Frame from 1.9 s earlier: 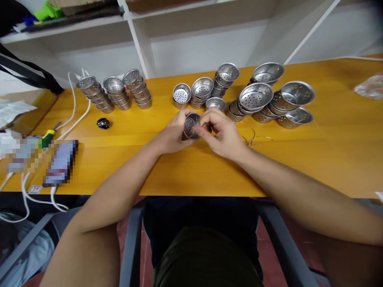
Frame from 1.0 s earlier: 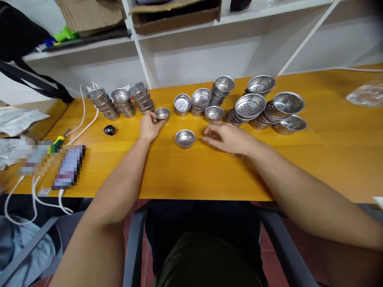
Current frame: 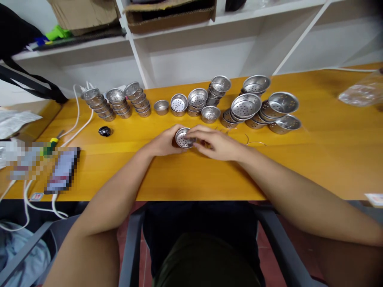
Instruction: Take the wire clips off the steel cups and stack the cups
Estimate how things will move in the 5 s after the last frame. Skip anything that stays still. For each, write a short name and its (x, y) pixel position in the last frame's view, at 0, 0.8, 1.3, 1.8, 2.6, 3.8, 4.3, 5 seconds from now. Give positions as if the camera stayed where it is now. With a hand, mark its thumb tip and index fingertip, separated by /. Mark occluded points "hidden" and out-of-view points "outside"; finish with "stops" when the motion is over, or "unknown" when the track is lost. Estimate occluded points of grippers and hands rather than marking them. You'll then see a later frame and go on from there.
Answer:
small perforated steel cup: (184, 138) (186, 134) (185, 134) (182, 133) (159, 97) (165, 101) stops
small perforated steel cup: (179, 103) (179, 103) (179, 103) (179, 103) (179, 103) (179, 103) (178, 109) (190, 130)
small perforated steel cup: (179, 112) (179, 112) (179, 112) (179, 112) (179, 112) (179, 112) (179, 118) (187, 142)
left hand: (185, 150)/(187, 133) (195, 150)/(192, 131) (195, 148)/(191, 130) (189, 147)/(185, 126) (165, 108)/(153, 91) (182, 109)/(169, 88) (177, 121)/(177, 118) (190, 145)/(191, 125)
right hand: (194, 145)/(184, 141) (187, 143)/(196, 141) (187, 141)/(195, 140) (201, 133)/(211, 134) (205, 140)/(206, 143) (200, 142)/(200, 145) (199, 142)/(199, 145) (197, 137)/(189, 129)

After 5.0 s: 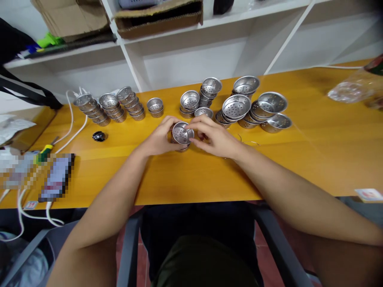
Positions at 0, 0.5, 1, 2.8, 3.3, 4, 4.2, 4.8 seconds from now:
small perforated steel cup: (183, 133) (185, 136) (188, 132) hidden (158, 101) stops
small perforated steel cup: (181, 144) (177, 139) (179, 135) (181, 141) (180, 139) (190, 135) (190, 135) (155, 99)
right hand: (190, 139)/(183, 131) (191, 148)/(191, 149) (186, 143)/(198, 138) (191, 142)/(191, 142) (186, 150)/(182, 151) (185, 139)/(200, 137) (183, 139)/(200, 137) (195, 147)/(201, 145)

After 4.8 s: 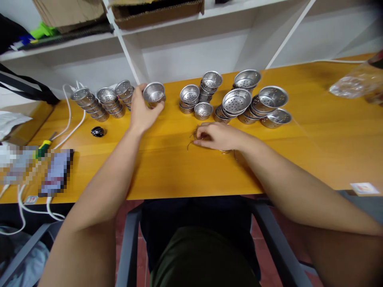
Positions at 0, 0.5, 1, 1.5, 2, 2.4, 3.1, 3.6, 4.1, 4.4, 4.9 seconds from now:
small perforated steel cup: (189, 94) (189, 94) (189, 94) (190, 94) (185, 105) (184, 126) (191, 135) (177, 122) (161, 94) (154, 81) (153, 81)
left hand: (165, 104)/(150, 87) (165, 91)/(152, 84) (163, 91)/(147, 76) (194, 109)/(186, 89) (191, 121)/(182, 94) (189, 141)/(186, 116) (202, 148)/(194, 130) (187, 133)/(174, 111) unknown
right hand: (195, 143)/(200, 141) (192, 142)/(192, 139) (192, 142)/(191, 139) (191, 139)/(190, 136) (196, 122)/(193, 123) (190, 141)/(184, 142) (191, 129)/(185, 131) (198, 116)/(195, 113) (190, 137)/(188, 136) stops

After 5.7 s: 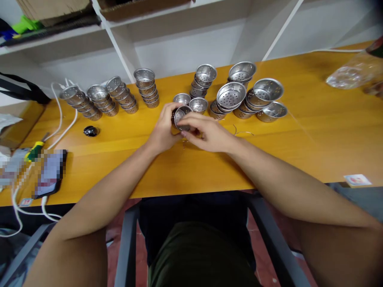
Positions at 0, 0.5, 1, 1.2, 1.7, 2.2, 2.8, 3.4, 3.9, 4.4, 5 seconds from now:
small perforated steel cup: (182, 117) (182, 125) (184, 128) (184, 129) (180, 126) (161, 117) (153, 117) stops
small perforated steel cup: (198, 105) (198, 105) (198, 105) (198, 105) (198, 105) (198, 105) (196, 106) (177, 116) (175, 122) (173, 120) (154, 108)
left hand: (186, 130)/(181, 107) (185, 135)/(186, 113) (192, 141)/(189, 118) (192, 141)/(188, 118) (190, 139)/(184, 117) (172, 125)/(159, 110) (178, 131)/(178, 113) (185, 132)/(178, 104) (182, 132)/(184, 108) (183, 129)/(182, 105) (168, 116)/(153, 100)
right hand: (182, 132)/(175, 127) (180, 123)/(188, 126) (183, 121)/(181, 123) (183, 121)/(182, 122) (188, 112)/(186, 112) (188, 129)/(186, 129) (188, 122)/(183, 106) (182, 125)/(184, 124) (178, 130)/(186, 131) (176, 124)/(187, 127) (183, 137)/(193, 134)

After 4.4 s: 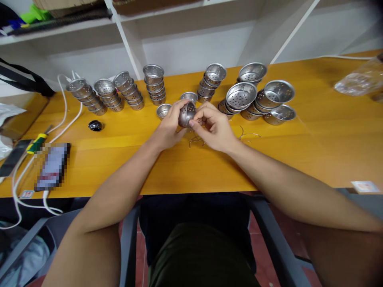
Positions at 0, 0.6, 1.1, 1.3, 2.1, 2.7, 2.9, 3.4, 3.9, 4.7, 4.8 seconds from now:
small perforated steel cup: (164, 111) (164, 111) (165, 114) (165, 114) (167, 115) (168, 115) (168, 115) (168, 115) (168, 115) (181, 121) (182, 120)
small perforated steel cup: (189, 97) (189, 97) (189, 97) (189, 99) (197, 109) (190, 119) (190, 118) (187, 117) (158, 99) (181, 107) (182, 107)
small perforated steel cup: (187, 115) (162, 104) (165, 106) (166, 106) (167, 107) (167, 107) (167, 107) (167, 107) (167, 107) (181, 116) (182, 116)
left hand: (188, 127)/(189, 102) (174, 113)/(159, 96) (172, 115)/(160, 102) (173, 115)/(161, 102) (189, 128)/(181, 97) (192, 133)/(192, 104) (193, 136)/(190, 103) (189, 135)/(190, 103) (166, 109)/(153, 90) (184, 126)/(177, 96) (183, 125)/(177, 96)
right hand: (185, 121)/(194, 125) (190, 135)/(200, 133) (194, 121)/(189, 114) (191, 120)/(185, 107) (197, 122)/(196, 119) (186, 112)/(192, 111) (188, 111)/(190, 110) (192, 109)/(191, 110) (190, 118)/(195, 116) (182, 124)/(178, 116) (182, 121)/(179, 118)

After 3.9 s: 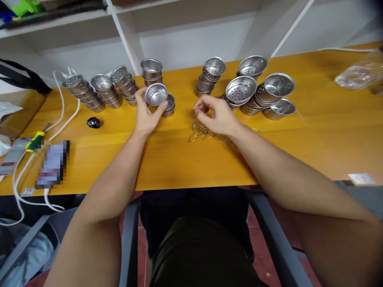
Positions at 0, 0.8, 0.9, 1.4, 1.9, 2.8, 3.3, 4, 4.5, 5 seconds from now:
small perforated steel cup: (169, 112) (179, 116) (181, 116) (180, 113) (180, 112) (180, 112) hidden hidden hidden hidden
small perforated steel cup: (156, 95) (179, 103) (181, 103) (183, 103) (179, 94) stops
small perforated steel cup: (169, 103) (179, 112) (181, 112) (181, 113) (179, 106) (179, 106) hidden hidden hidden hidden
stack of perforated steel cups: (213, 69) (213, 69) (213, 69) (213, 69) (213, 69) (212, 66) (173, 92) (179, 110) (184, 115) (185, 116)
left hand: (165, 105)/(151, 85) (182, 122)/(175, 92) (182, 121)/(175, 92) (184, 120)/(178, 93) (173, 110)/(162, 90) (173, 113)/(165, 95) (181, 121)/(158, 82) (191, 126)/(180, 98) (193, 132)/(187, 101) (193, 131)/(187, 101)
right hand: (189, 113)/(194, 112) (181, 120)/(176, 112) (180, 117)/(178, 114) (179, 117)/(181, 112) (188, 107)/(201, 69) (189, 84)/(192, 81) (180, 121)/(176, 119) (181, 111)/(186, 93) (187, 110)/(186, 101) (188, 104)/(185, 104)

